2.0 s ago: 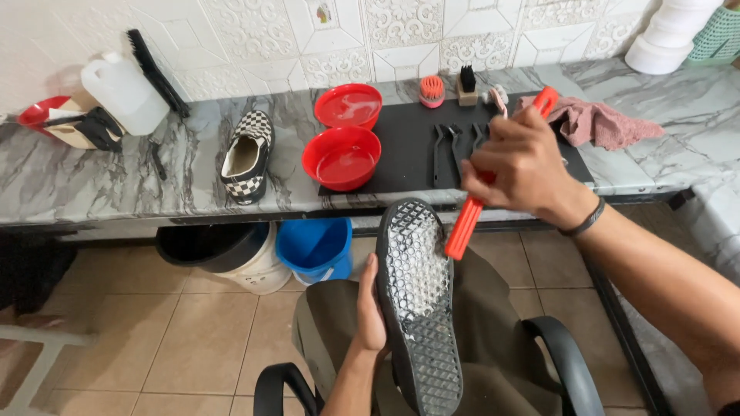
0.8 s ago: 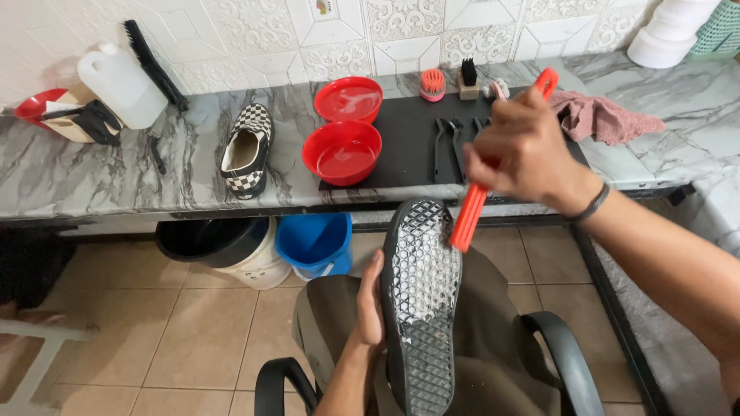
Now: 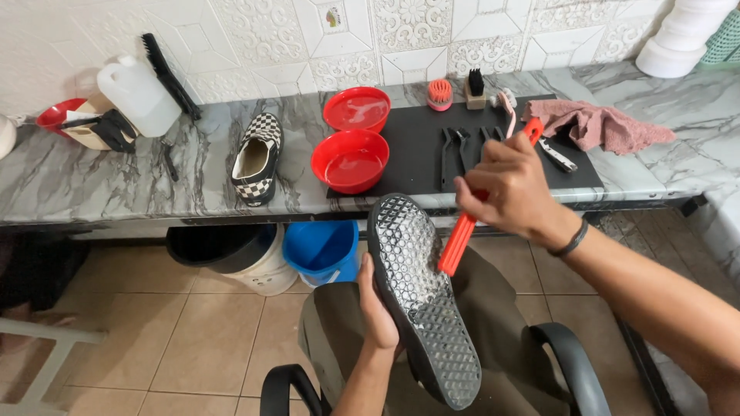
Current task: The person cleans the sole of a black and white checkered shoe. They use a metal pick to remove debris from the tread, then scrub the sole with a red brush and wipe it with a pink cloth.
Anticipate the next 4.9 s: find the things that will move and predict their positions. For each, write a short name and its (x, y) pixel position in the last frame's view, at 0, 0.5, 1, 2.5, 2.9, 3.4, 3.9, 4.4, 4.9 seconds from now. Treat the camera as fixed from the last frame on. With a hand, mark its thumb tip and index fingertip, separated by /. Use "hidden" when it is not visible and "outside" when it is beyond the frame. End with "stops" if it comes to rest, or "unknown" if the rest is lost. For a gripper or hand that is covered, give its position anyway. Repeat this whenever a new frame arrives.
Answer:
checkered shoe with black waffle sole: (423, 303) (422, 299) (365, 322) (455, 280) (441, 296) (446, 309) (431, 295) (407, 295) (422, 311)
red long-handled scrub brush: (487, 196) (486, 195) (480, 143) (418, 155) stops
pink cloth: (599, 126) (599, 126) (599, 126) (484, 232) (435, 233) (444, 240) (468, 296) (440, 310) (427, 254)
left hand: (365, 258)/(392, 231) (365, 263)/(384, 237) (302, 303)/(322, 275) (417, 243)/(451, 223) (407, 252)/(429, 230) (414, 262)/(441, 269) (406, 260)/(431, 258) (367, 270)/(400, 255) (375, 274)/(404, 253)
right hand: (451, 185)/(485, 206) (449, 190)/(479, 216) (475, 125)/(480, 146) (489, 318)/(472, 243) (447, 238)/(426, 205) (454, 271)/(441, 233) (469, 305)/(453, 269) (445, 324)/(422, 287) (451, 266)/(433, 229)

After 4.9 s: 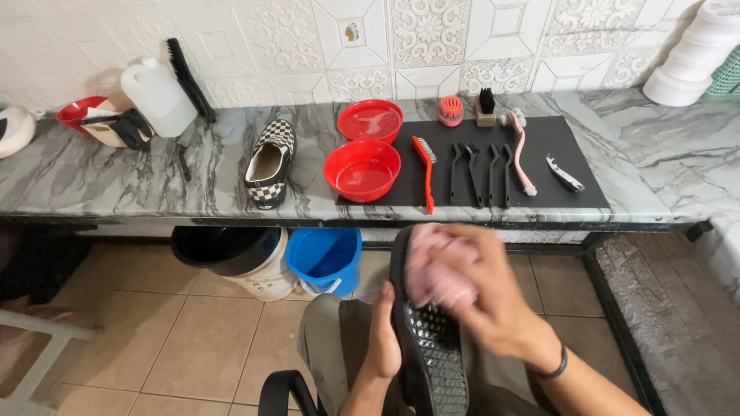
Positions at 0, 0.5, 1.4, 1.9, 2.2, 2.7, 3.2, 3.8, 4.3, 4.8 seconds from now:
checkered shoe with black waffle sole: (428, 324) (422, 330) (431, 334) (420, 339) (433, 335) (431, 330) (430, 331) (433, 333) (441, 335) (433, 324)
pink cloth: (439, 266) (473, 248) (467, 268) (613, 162) (460, 305) (465, 304) (464, 313) (478, 262) (460, 299) (456, 281)
left hand: (383, 284)/(412, 265) (374, 287)/(407, 272) (374, 305)/(411, 284) (358, 302)/(396, 281) (376, 279)/(409, 259) (383, 279)/(398, 264) (383, 280)/(392, 268) (393, 283)/(402, 270) (408, 288)/(442, 273) (408, 282)/(421, 268)
right hand: (462, 279)/(445, 242) (473, 228)/(462, 207) (474, 286)/(457, 251) (614, 159)/(605, 169) (463, 314)/(428, 304) (470, 305)/(435, 301) (467, 308)/(436, 300) (474, 277)/(451, 261) (462, 315)/(442, 286) (458, 304)/(427, 280)

